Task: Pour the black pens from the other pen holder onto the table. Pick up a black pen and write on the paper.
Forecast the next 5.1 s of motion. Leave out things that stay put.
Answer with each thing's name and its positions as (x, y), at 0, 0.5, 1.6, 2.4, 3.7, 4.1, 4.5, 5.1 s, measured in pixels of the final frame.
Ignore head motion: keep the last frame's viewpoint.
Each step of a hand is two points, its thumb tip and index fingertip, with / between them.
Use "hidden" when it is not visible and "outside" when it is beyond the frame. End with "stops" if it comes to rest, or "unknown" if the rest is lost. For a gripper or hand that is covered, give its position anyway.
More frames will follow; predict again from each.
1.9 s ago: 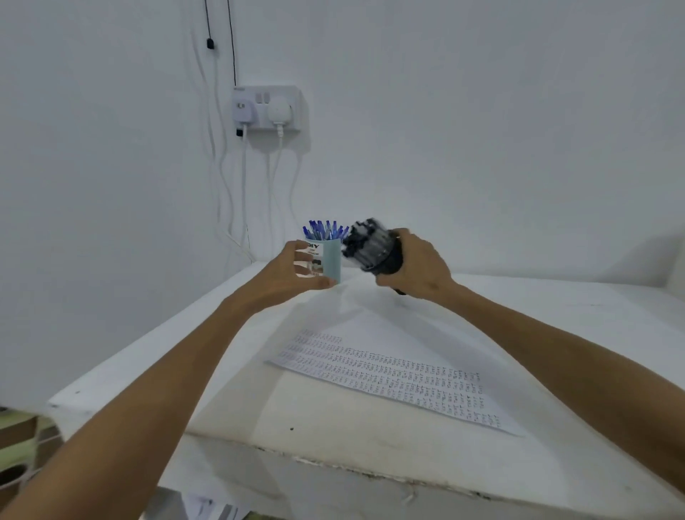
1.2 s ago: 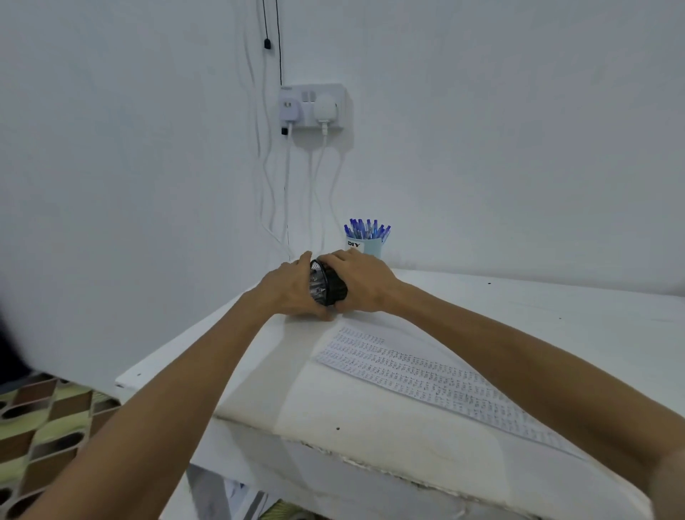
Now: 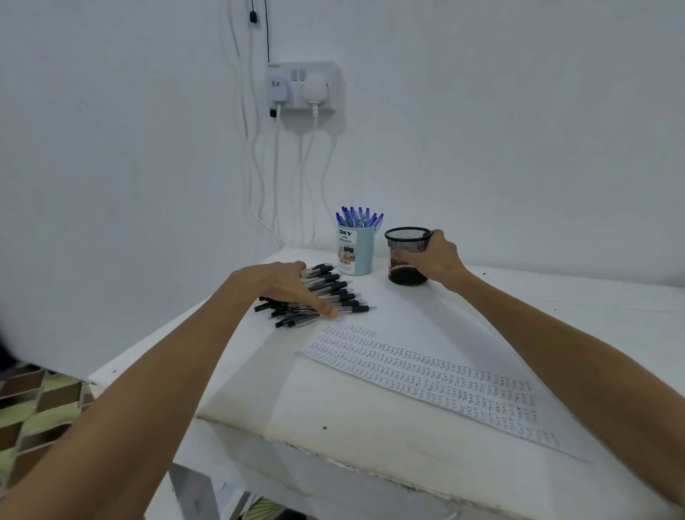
clear pen with black grip: hidden hidden hidden hidden hidden (407, 270) (400, 286) (409, 297)
left hand: (334, 312)/(302, 266) (335, 313)/(303, 268) (314, 252)/(298, 257) (270, 237)/(277, 258) (330, 340)/(338, 318) (339, 355)/(359, 344) (337, 354)/(365, 354) (336, 355)/(366, 354)
right hand: (393, 250)/(426, 240) (407, 246)/(440, 243) (399, 284)/(425, 274) (362, 294)/(350, 277) (361, 272)/(388, 302) (400, 252)/(382, 277) (379, 293)/(374, 306) (377, 323)/(385, 327)

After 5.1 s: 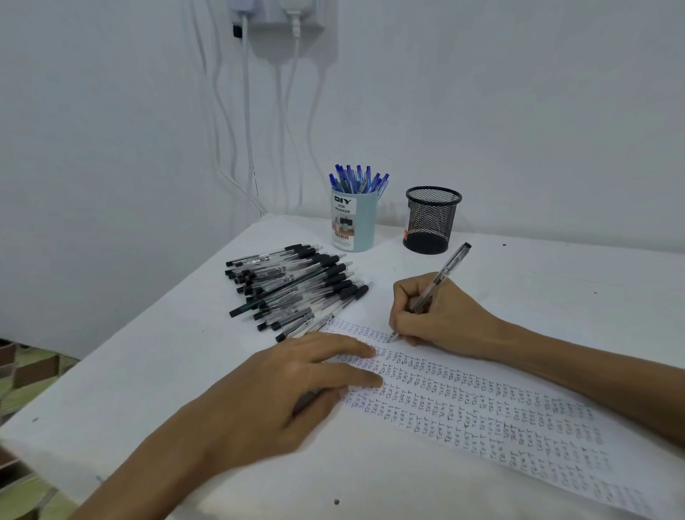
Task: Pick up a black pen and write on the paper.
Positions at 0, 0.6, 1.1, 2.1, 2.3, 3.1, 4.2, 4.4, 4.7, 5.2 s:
clear pen with black grip: (430, 291) (431, 288) (430, 288) (447, 264) (434, 277) (452, 286) (481, 273) stops
clear pen with black grip: hidden hidden hidden hidden hidden hidden hidden (349, 299) (391, 274) (422, 251)
left hand: (344, 381)/(382, 376) (343, 380)/(381, 377) (343, 380)/(381, 375) (345, 378)/(370, 362) (345, 381)/(360, 357) (343, 383)/(350, 351) (347, 385)/(353, 353) (345, 386)/(345, 337) (342, 384)/(340, 350) (345, 383)/(348, 357)
right hand: (390, 323)/(400, 329) (391, 320)/(403, 326) (391, 319)/(403, 326) (408, 260)/(414, 290) (403, 253)/(407, 270) (432, 262)/(441, 270) (350, 311)/(348, 300) (362, 293)/(358, 289) (369, 282)/(405, 274) (408, 222)/(397, 266)

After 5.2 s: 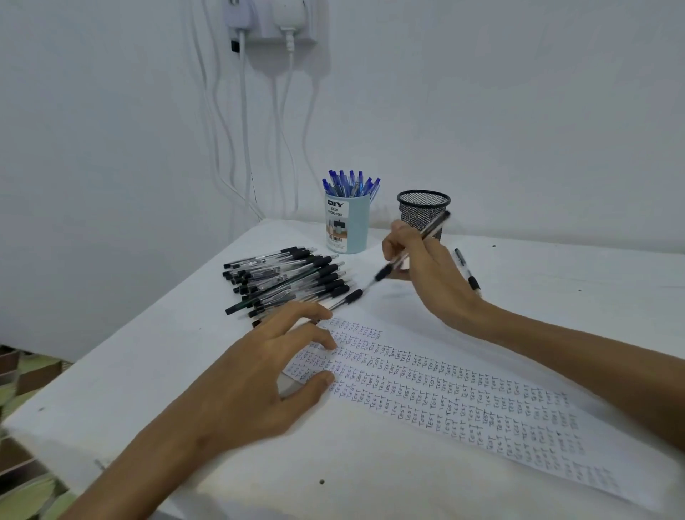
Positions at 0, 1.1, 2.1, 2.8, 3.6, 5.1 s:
clear pen with black grip: (408, 250) (413, 282) (408, 282) (408, 282) (410, 281) (421, 262)
right hand: (395, 222)/(385, 264) (385, 322)/(391, 327) (386, 319)/(392, 326) (387, 316)/(393, 325) (388, 314)/(394, 324) (417, 234)/(410, 257)

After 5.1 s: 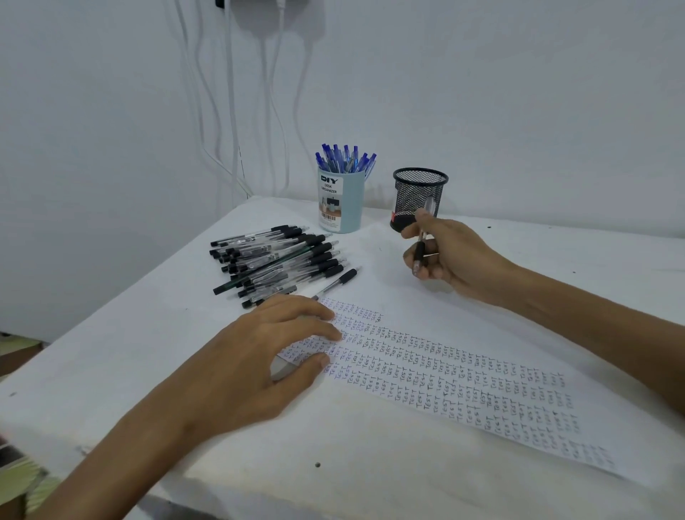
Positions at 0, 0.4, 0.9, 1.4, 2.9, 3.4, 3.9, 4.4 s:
clear pen with black grip: (423, 240) (449, 248) (449, 251) stops
clear pen with black grip: (333, 285) (333, 285) (333, 285) (326, 285) (416, 254) (417, 271) stops
left hand: (326, 355)/(340, 339) (327, 355)/(341, 339) (328, 355)/(341, 339) (328, 356)/(344, 347) (343, 373)/(351, 346) stops
right hand: (415, 213)/(407, 236) (426, 235)/(445, 257) (416, 234)/(420, 234) (348, 272)/(332, 268) (376, 270)/(376, 285) (381, 310)/(386, 315) (378, 311)/(383, 315) (380, 309)/(389, 316)

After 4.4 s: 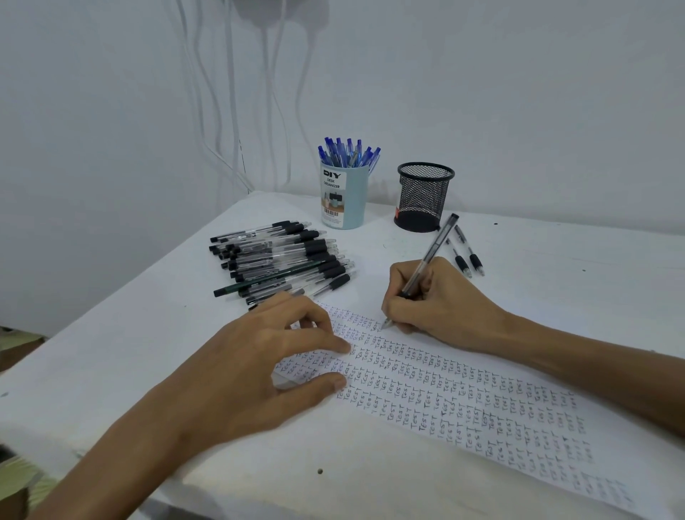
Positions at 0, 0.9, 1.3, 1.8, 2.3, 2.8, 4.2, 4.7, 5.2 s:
clear pen with black grip: (421, 270) (422, 266) (434, 253) (442, 246) (455, 256) hidden hidden (447, 254) (447, 254)
clear pen with black grip: (326, 287) (326, 287) (326, 287) (326, 287) (326, 287) (326, 287) (439, 229) (426, 258) (427, 269)
right hand: (385, 308)/(394, 316) (387, 303)/(396, 312) (398, 243)/(396, 281) (426, 234)/(416, 248) (438, 240)/(461, 233) (359, 271)/(357, 265) (414, 202)/(413, 255) (384, 280)/(391, 295) (386, 310)/(395, 315)

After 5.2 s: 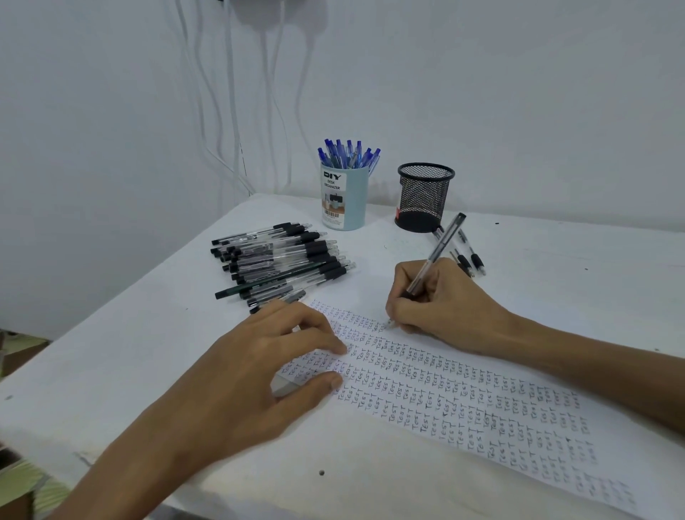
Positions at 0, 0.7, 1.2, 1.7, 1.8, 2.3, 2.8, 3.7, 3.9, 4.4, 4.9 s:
clear pen with black grip: (427, 269) (424, 269) (423, 267) (423, 266) (422, 265) (434, 256) (431, 231) (434, 246) (434, 246) hidden hidden
clear pen with black grip: hidden hidden hidden hidden hidden hidden hidden hidden (317, 277) (379, 260) (423, 229)
right hand: (387, 311)/(395, 316) (387, 311)/(400, 318) (387, 308)/(397, 314) (389, 306)/(399, 313) (388, 306)/(398, 312) (395, 256)/(390, 268) (412, 215)/(412, 242) (329, 285)/(318, 263) (338, 264)/(336, 259) (357, 271)/(410, 264) (406, 218)/(387, 251)

